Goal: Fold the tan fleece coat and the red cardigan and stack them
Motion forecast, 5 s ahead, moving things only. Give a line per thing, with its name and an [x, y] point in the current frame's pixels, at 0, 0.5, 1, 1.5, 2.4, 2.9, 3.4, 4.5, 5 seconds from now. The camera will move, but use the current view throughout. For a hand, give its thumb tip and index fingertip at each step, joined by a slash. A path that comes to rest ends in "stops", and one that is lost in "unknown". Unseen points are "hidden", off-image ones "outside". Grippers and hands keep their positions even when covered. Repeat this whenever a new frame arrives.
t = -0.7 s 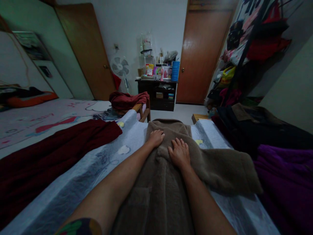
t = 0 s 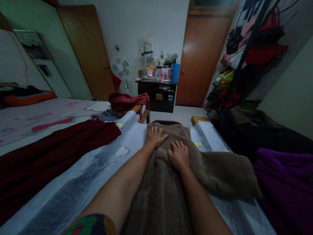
tan fleece coat: [165, 175] [165, 175] [164, 177] [164, 180] [173, 193] [173, 200] [169, 228] [166, 200] [167, 187]
left hand: [166, 135]/[161, 129] [163, 133]/[159, 128] [161, 139]/[156, 133] [160, 162]/[159, 152] [169, 168]/[166, 153] [170, 172]/[170, 157] [161, 162]/[168, 165] [148, 181]/[148, 164] unknown
right hand: [169, 150]/[172, 143] [169, 150]/[171, 143] [169, 150]/[172, 143] [169, 149]/[171, 143] [226, 163]/[228, 155] [236, 164]/[229, 158] [178, 228]/[172, 223] [184, 174]/[180, 162] [179, 165]/[179, 165]

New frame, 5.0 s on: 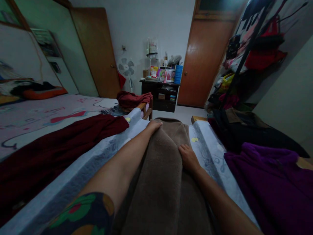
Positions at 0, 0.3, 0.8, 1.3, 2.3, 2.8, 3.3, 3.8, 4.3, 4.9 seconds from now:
tan fleece coat: [166, 170] [165, 167] [165, 169] [165, 169] [165, 167] [166, 166] [166, 166] [165, 170] [164, 178] [165, 183]
right hand: [177, 154]/[177, 154] [175, 154]/[176, 155] [177, 157]/[176, 158] [166, 152]/[165, 144] [167, 157]/[164, 147] [166, 157]/[163, 147] [166, 158]/[164, 147] [165, 164]/[166, 152] [167, 186]/[170, 169] [163, 214]/[167, 188]

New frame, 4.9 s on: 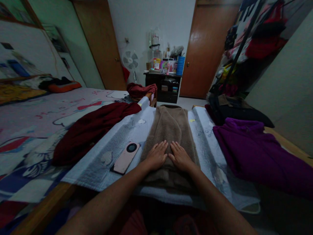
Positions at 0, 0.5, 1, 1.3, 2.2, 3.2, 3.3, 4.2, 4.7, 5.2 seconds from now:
left hand: [167, 155]/[169, 144] [168, 156]/[168, 147] [162, 159]/[164, 147] [162, 159]/[165, 147] [169, 162]/[162, 147] [169, 163]/[164, 148] [169, 163]/[164, 149] [169, 163]/[168, 150] [170, 162]/[166, 148] [166, 162]/[165, 149]
right hand: [169, 155]/[171, 144] [174, 160]/[171, 154] [166, 155]/[165, 145] [165, 160]/[166, 148] [160, 141]/[159, 136] [157, 127]/[159, 122] [156, 130]/[158, 124] [166, 130]/[167, 124] [168, 136]/[171, 129] [167, 154]/[170, 142]

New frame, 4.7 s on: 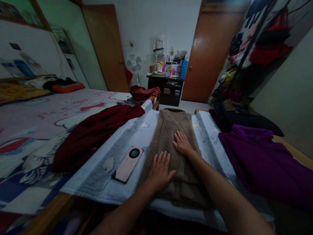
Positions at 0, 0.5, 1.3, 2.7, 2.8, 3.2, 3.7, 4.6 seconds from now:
left hand: [175, 171]/[170, 155] [170, 170]/[169, 156] [170, 172]/[177, 163] [167, 148]/[166, 139] [166, 154]/[166, 144] [163, 174]/[171, 164] [168, 203]/[173, 176] [173, 198]/[174, 176]
right hand: [172, 142]/[175, 134] [171, 162]/[174, 148] [176, 185]/[175, 166] [173, 168]/[171, 156] [173, 168]/[171, 156] [174, 174]/[169, 163] [180, 205]/[174, 173] [180, 191]/[173, 172]

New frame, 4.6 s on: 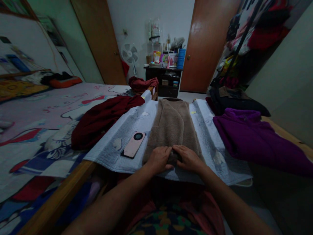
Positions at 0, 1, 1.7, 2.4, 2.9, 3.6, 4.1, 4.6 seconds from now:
left hand: [173, 166]/[173, 151] [163, 162]/[170, 151] [163, 158]/[167, 150] [165, 154]/[168, 146] [167, 150]/[168, 147] [169, 154]/[169, 149] [172, 166]/[171, 154] [169, 161]/[171, 155]
right hand: [178, 161]/[172, 148] [175, 153]/[171, 152] [174, 153]/[170, 151] [175, 151]/[169, 147] [181, 161]/[176, 146] [175, 159]/[175, 161] [176, 159]/[172, 147] [175, 158]/[170, 149]

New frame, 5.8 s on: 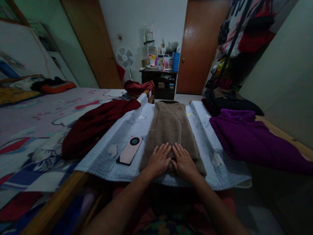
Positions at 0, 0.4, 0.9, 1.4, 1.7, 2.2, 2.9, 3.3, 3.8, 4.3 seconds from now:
left hand: [170, 158]/[172, 147] [171, 161]/[173, 149] [172, 160]/[175, 152] [171, 159]/[169, 147] [168, 161]/[167, 149] [157, 164]/[155, 151] [172, 151]/[172, 142] [173, 153]/[173, 142] [172, 153]/[175, 146] [185, 164]/[182, 149]
right hand: [172, 160]/[172, 147] [176, 167]/[182, 152] [182, 148]/[178, 142] [178, 151]/[173, 144] [177, 151]/[173, 145] [173, 152]/[173, 144] [176, 151]/[173, 144] [179, 152]/[180, 145] [193, 159]/[190, 150] [185, 154]/[184, 146]

